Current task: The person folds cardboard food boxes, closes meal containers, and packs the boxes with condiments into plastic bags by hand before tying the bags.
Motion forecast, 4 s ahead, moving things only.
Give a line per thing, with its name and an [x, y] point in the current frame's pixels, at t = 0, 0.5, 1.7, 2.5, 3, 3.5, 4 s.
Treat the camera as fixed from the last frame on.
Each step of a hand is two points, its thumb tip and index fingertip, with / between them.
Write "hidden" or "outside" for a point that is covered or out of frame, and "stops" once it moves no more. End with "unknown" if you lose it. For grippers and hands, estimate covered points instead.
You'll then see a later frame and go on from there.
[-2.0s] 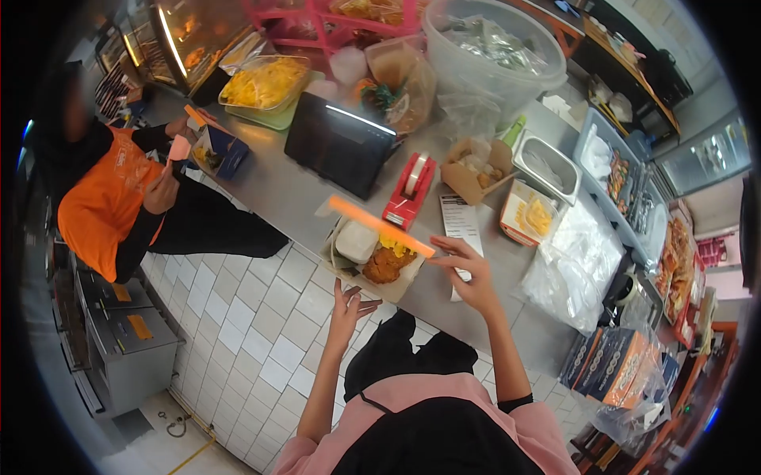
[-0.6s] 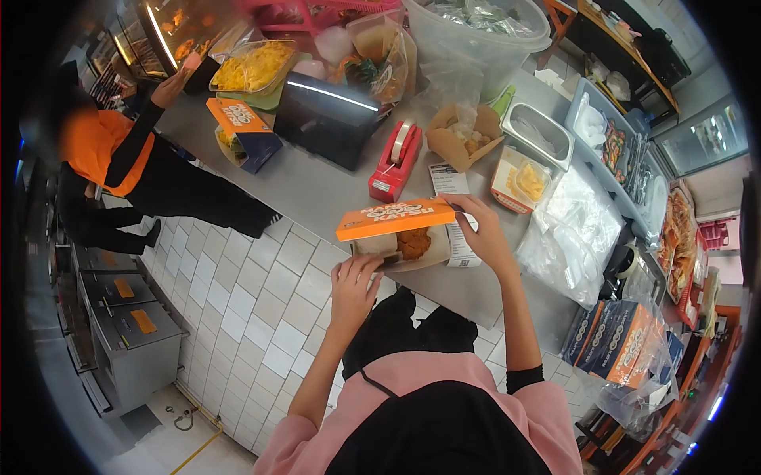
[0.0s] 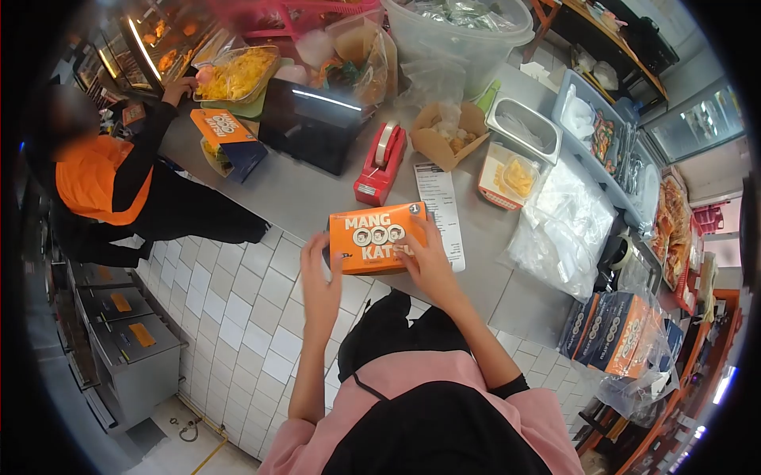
orange and navy Mang Katsu meal box: [378, 239] [367, 238] [376, 245] [452, 273] [447, 267] [447, 268] [462, 299]
left hand: [346, 266]/[339, 251] [312, 239]/[312, 233] [365, 283]/[384, 254] [433, 303]/[444, 286] [432, 302]/[447, 272] [430, 303]/[451, 272] [436, 299]/[434, 265]
right hand: [397, 257]/[400, 239] [408, 223]/[413, 212] [394, 278]/[387, 240] [372, 206]/[378, 205] [458, 297]/[456, 307] [455, 315]/[464, 311] [457, 335]/[461, 278]

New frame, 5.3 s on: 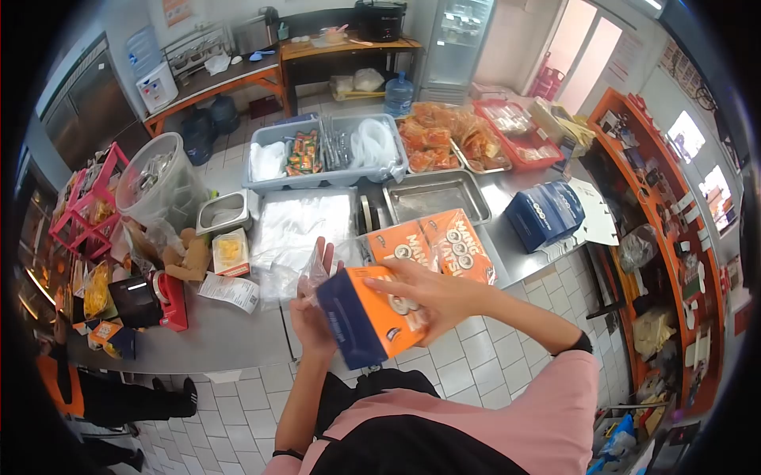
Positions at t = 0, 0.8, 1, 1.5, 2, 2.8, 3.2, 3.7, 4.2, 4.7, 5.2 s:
orange and navy Mang Katsu meal box: [372, 312] [476, 236] stops
orange and navy Mang Katsu meal box: [111, 338] [111, 338] [111, 338] [111, 338] [111, 338] [111, 338] [111, 341] [156, 357] [203, 330] [208, 331] [199, 333]
left hand: [309, 292]/[324, 268] [193, 294]/[187, 288] [137, 305]/[121, 295] [140, 320]/[123, 304] [163, 389]/[152, 381] [119, 372]/[119, 370] [123, 363]/[120, 362] [174, 386]/[169, 380] [143, 322]/[134, 309] [131, 300]/[121, 281] [182, 345]/[180, 333]
right hand: [415, 345]/[375, 273] [476, 261]/[481, 245] [504, 284]/[505, 272] [245, 288]/[255, 277] [173, 260]/[189, 252] [124, 335]/[116, 328] [117, 358]/[116, 346] [165, 357]/[158, 351] [221, 316]/[213, 308] [222, 315]/[217, 307] [244, 336]/[237, 332]

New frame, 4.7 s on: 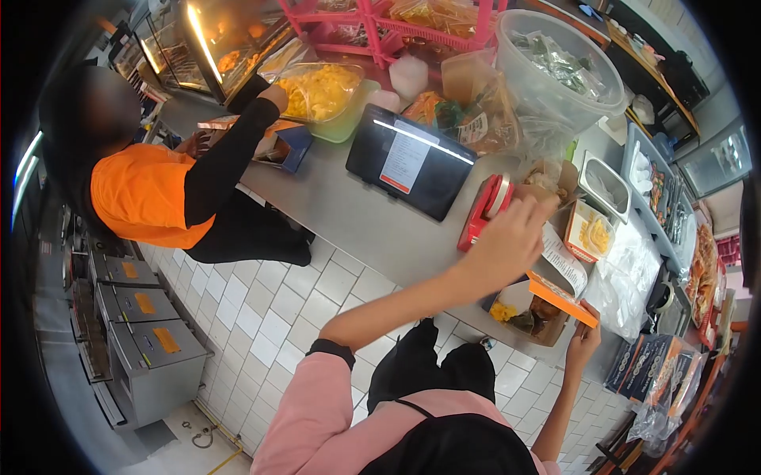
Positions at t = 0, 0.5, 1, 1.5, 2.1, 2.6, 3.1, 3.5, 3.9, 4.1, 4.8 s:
orange and navy Mang Katsu meal box: [541, 308] [537, 307] [534, 304] [538, 306] [530, 305] [529, 313] [532, 299] [520, 309] [535, 313] [544, 315] [550, 324]
left hand: [537, 233]/[552, 198] [514, 311]/[515, 291] [510, 309]/[503, 267] [518, 279]/[496, 258] [502, 293]/[492, 271] [513, 333]/[534, 310] [517, 322]/[537, 308] [502, 340]/[531, 323] [524, 342]/[547, 329] [532, 342]/[545, 327] [531, 343]/[551, 327]
right hand: [585, 317]/[585, 305] [577, 345]/[572, 335] [571, 312]/[571, 304] [582, 309]/[571, 317] [572, 319]/[564, 318] [532, 339]/[547, 311] [533, 334]/[543, 311] [533, 339]/[540, 319] [550, 332]/[553, 313] [528, 306]/[529, 293] [485, 225]/[481, 228]

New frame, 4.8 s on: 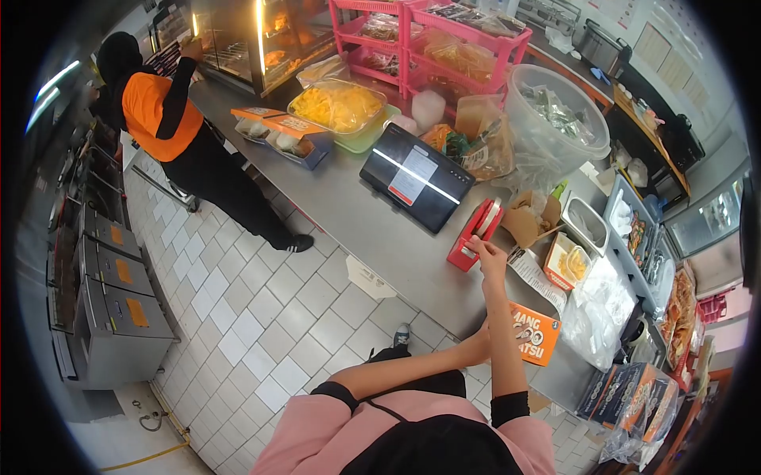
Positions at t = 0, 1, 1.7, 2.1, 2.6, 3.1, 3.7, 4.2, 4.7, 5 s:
left hand: [508, 351]/[528, 336] [506, 347]/[527, 329] [516, 349]/[538, 334] [510, 349]/[530, 345] [518, 345]/[536, 341] [521, 346]/[538, 339] [509, 349]/[525, 344] [393, 371]/[399, 365] [362, 377]/[358, 370] [360, 393]/[355, 380]
right hand: [475, 237]/[472, 241] [531, 343]/[523, 352] [539, 360]/[529, 371] [526, 354]/[516, 360] [532, 349]/[521, 355] [533, 348]/[521, 354] [484, 373]/[476, 378] [463, 402]/[460, 401] [444, 273]/[449, 244] [422, 222]/[443, 192]

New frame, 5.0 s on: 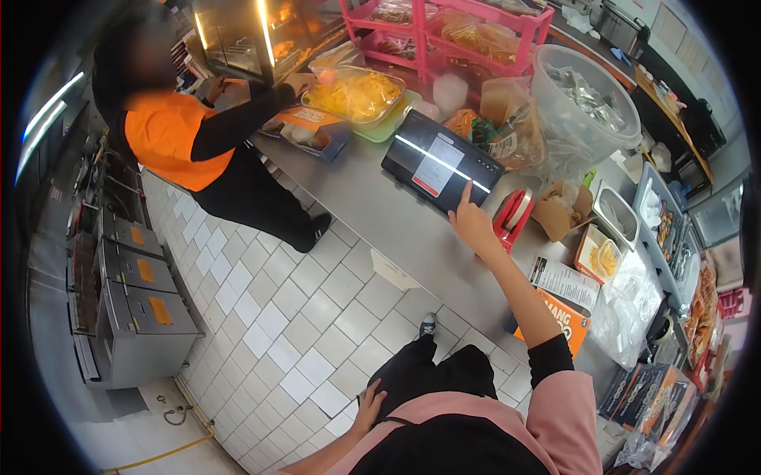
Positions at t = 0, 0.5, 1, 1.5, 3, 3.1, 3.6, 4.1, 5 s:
orange and navy Mang Katsu meal box: [554, 323] [554, 323] [554, 323] [544, 323] [690, 410] [670, 417] [662, 402] stops
clear plastic bag holding meal boxes: [650, 406] [650, 406] [650, 406] [650, 406] hidden hidden hidden hidden [734, 292]
left hand: [385, 393]/[379, 378] [385, 394]/[385, 381] [381, 392]/[383, 380] [394, 382]/[400, 373] [676, 412]/[684, 396] [672, 415]/[682, 398] [676, 426]/[690, 404] unknown
right hand: [449, 216]/[470, 183] [454, 230]/[468, 195] [451, 270]/[448, 248] [540, 360]/[549, 296] unknown

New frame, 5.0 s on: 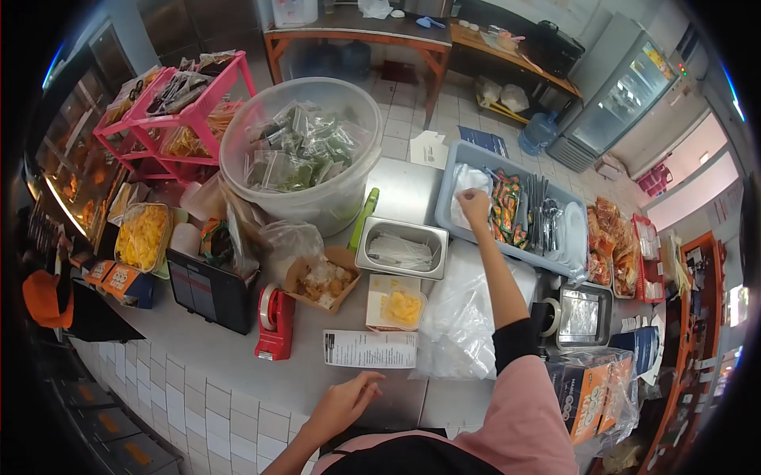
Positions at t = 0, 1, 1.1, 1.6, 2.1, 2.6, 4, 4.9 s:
thin clear plastic glove: [471, 190] [482, 196] [483, 193] [480, 236] [438, 328] [422, 345] [361, 341] [371, 324]
thin clear plastic glove: hidden hidden hidden hidden hidden hidden [472, 189] [399, 249]
left hand: [375, 388]/[379, 378] [399, 353]/[404, 344] [398, 350]/[403, 342] [428, 281]/[429, 262] [419, 325]/[416, 309] [408, 350]/[402, 323] [360, 331]/[355, 321] [363, 309]/[365, 302]
right hand: [457, 194]/[462, 193] [508, 176]/[511, 178] [517, 171]/[519, 171] [519, 243]/[512, 229] [474, 341]/[481, 319] [465, 353]/[472, 346] [450, 196]/[456, 193] [422, 303]/[408, 292]

